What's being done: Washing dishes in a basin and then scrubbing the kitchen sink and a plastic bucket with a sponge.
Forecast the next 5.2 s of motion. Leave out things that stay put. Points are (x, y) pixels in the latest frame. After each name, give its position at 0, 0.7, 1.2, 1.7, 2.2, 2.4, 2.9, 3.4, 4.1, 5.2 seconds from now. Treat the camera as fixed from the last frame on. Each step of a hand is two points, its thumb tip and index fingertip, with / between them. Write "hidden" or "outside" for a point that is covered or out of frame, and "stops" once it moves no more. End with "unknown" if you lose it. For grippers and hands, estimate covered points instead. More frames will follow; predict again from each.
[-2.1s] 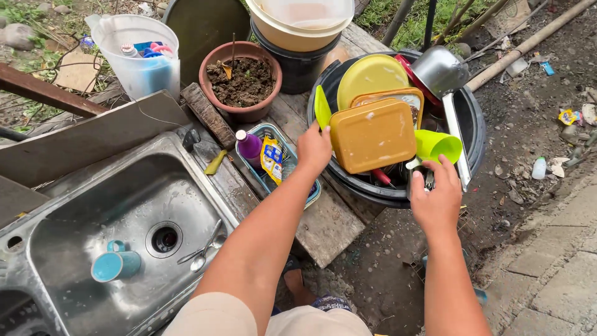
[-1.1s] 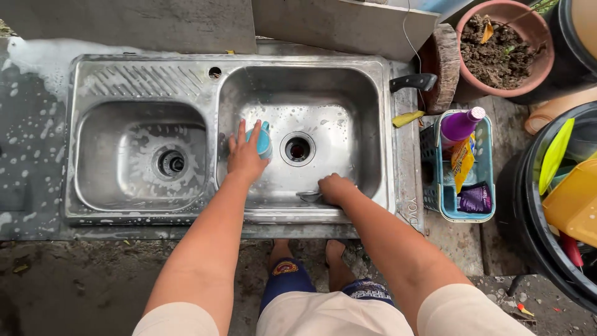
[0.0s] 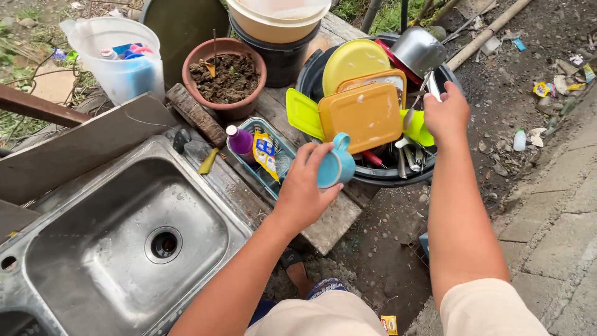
light blue mug: (334, 165) (381, 155) (375, 149) stops
bunch of metal spoons: (415, 105) (415, 159) (415, 159) hidden hidden hidden hidden hidden hidden hidden
left hand: (340, 186)/(330, 144) (384, 182)/(385, 141) outside outside outside outside (2, 234)/(18, 220) (48, 270)/(64, 265) (22, 206)/(37, 195) (55, 217)/(67, 215)
right hand: (429, 99)/(445, 88) (414, 179)/(419, 165) (265, 254)/(253, 240) (85, 311)/(84, 283) outside outside (28, 201)/(21, 208) (67, 278)/(71, 287) (36, 194)/(28, 198) (35, 90)/(29, 67)

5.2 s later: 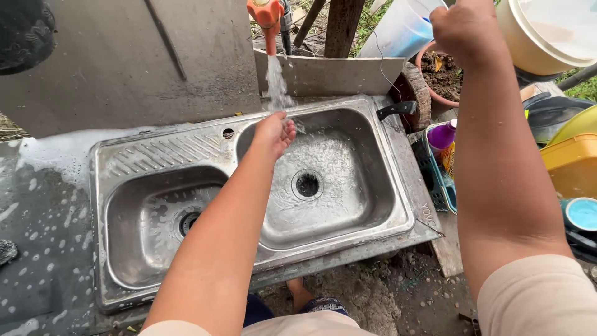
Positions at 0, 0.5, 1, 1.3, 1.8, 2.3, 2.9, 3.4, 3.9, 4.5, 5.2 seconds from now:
black plastic bucket: outside outside outside outside outside (98, 231) (174, 220) (159, 233) (148, 226) (148, 212) (148, 212)
steel wool scourer: (7, 251) (7, 251) (7, 251) (7, 251) (38, 192) (170, 189) (311, 199) (309, 226) (317, 218) (322, 156) (306, 166)
orange plastic tap: (266, 12) (228, 21) hidden hidden hidden hidden hidden hidden hidden hidden hidden
left hand: (283, 113)/(287, 117) (234, 155)/(228, 146) outside outside outside outside (126, 250)/(119, 249) (118, 267)/(113, 265) (150, 220)/(111, 202) (256, 168)/(224, 148) (252, 158)/(222, 144)
right hand: (431, 23)/(437, 4) (239, 31)/(223, 20) (170, 78)/(165, 52) (17, 272)/outside outside (138, 228)/(131, 216) (311, 206)/(308, 193) (320, 222)/(309, 220) (327, 218)/(317, 215) (331, 156)/(323, 148) (304, 167)/(299, 164)

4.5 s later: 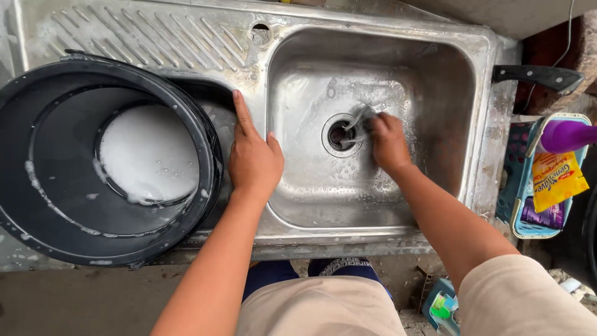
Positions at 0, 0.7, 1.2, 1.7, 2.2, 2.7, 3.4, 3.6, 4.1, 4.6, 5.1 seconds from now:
steel wool scourer: (366, 119) (337, 129) (342, 124) (290, 67) (273, 56) (248, 39) (448, 25) (325, 8) (455, 72) (409, 104) (403, 136)
left hand: (269, 137)/(226, 95) (267, 122)/(223, 86) (264, 122)/(221, 87) (260, 118)/(216, 82) (257, 112)/(211, 80) (255, 113)/(213, 79) (258, 117)/(210, 89) (258, 117)/(211, 89) (255, 118)/(208, 93) stops
right hand: (378, 131)/(374, 115) (337, 135)/(332, 129) (346, 143)/(343, 124) (298, 91)/(299, 77) (266, 134)/(266, 119) (261, 60)/(255, 40) (430, 47)/(436, 30) (329, 38)/(327, 18) (450, 95)/(447, 85) (419, 135)/(422, 131) (419, 151)/(421, 146)

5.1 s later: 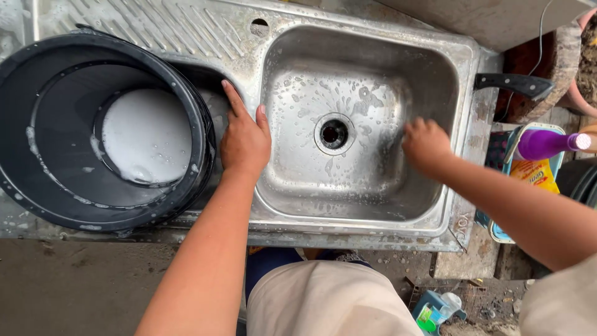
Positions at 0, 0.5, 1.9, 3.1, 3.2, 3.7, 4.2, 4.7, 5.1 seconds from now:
steel wool scourer: (399, 140) (390, 184) (296, 192) (261, 185) (290, 193) (444, 202) (467, 164) (457, 194) (499, 132)
left hand: (264, 108)/(223, 83) (261, 104)/(221, 78) (263, 104)/(222, 77) (265, 104)/(224, 78) (269, 105)/(228, 78) (277, 101)/(238, 76) (279, 104)/(240, 79) stops
right hand: (414, 156)/(416, 152) (400, 177)/(403, 174) (300, 194)/(296, 187) (263, 202)/(274, 202) (288, 203)/(300, 202) (446, 201)/(463, 182) (462, 162)/(495, 141) (457, 192)/(466, 167) (493, 143)/(512, 127)

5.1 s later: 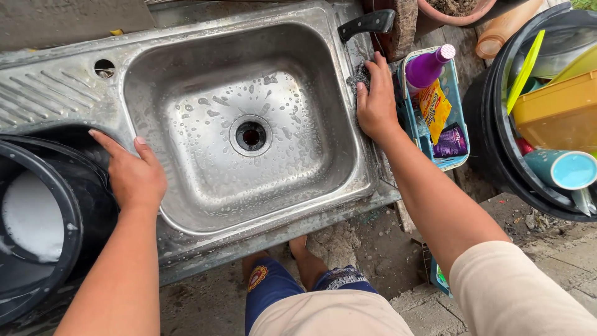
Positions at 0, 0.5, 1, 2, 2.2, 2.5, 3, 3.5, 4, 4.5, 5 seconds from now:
black plastic bucket: (45, 229) (45, 229) (45, 229) (45, 229) (45, 229) (45, 229) (112, 145) (111, 159) (102, 176) (103, 201) (97, 215)
steel wool scourer: (359, 78) (360, 70) (363, 76) (374, 155) (244, 127) outside (51, 171) (78, 161) (50, 203) (240, 65) (274, 58)
left hand: (142, 141)/(87, 131) (141, 145)/(87, 135) (142, 141)/(88, 132) (131, 128)/(73, 122) (135, 117)/(81, 110) (143, 184)/(120, 168) outside outside outside outside outside
right hand: (361, 90)/(367, 69) (363, 84)/(360, 79) (366, 84)/(363, 80) (373, 142)/(372, 138) (241, 112)/(230, 101) outside (62, 217)/(59, 193) (86, 215)/(75, 197) (84, 208)/(53, 184) (228, 85)/(244, 66) (267, 72)/(283, 57)

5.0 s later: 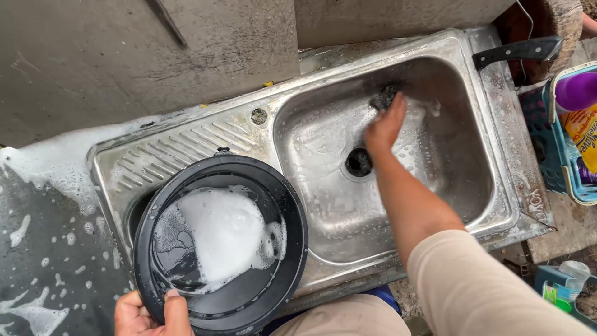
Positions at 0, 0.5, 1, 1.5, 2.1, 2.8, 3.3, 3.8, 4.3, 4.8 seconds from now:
black plastic bucket: (222, 245) (224, 247) (221, 248) (218, 245) (216, 245) (219, 236) (225, 232) (224, 223) (204, 231) (210, 228)
steel wool scourer: (384, 99) (416, 102) (362, 96) (332, 99) (352, 92) (373, 80) (331, 235) (345, 240) (335, 236) (340, 235)
left hand: (172, 290)/(158, 292) (164, 283)/(157, 280) (159, 280)/(153, 279) (159, 283)/(154, 275) (158, 279)/(155, 275) (168, 279)/(165, 282) (163, 283)/(166, 286) (208, 301)/(163, 288) (210, 323)/(173, 305) (218, 318)/(185, 297)
right hand: (378, 112)/(393, 97) (404, 104)/(414, 96) (372, 87)/(378, 89) (343, 89)/(343, 86) (365, 85)/(371, 85) (355, 82)/(357, 77) (326, 238)/(323, 222) (357, 240)/(349, 230) (351, 239)/(336, 232) (354, 238)/(337, 229)

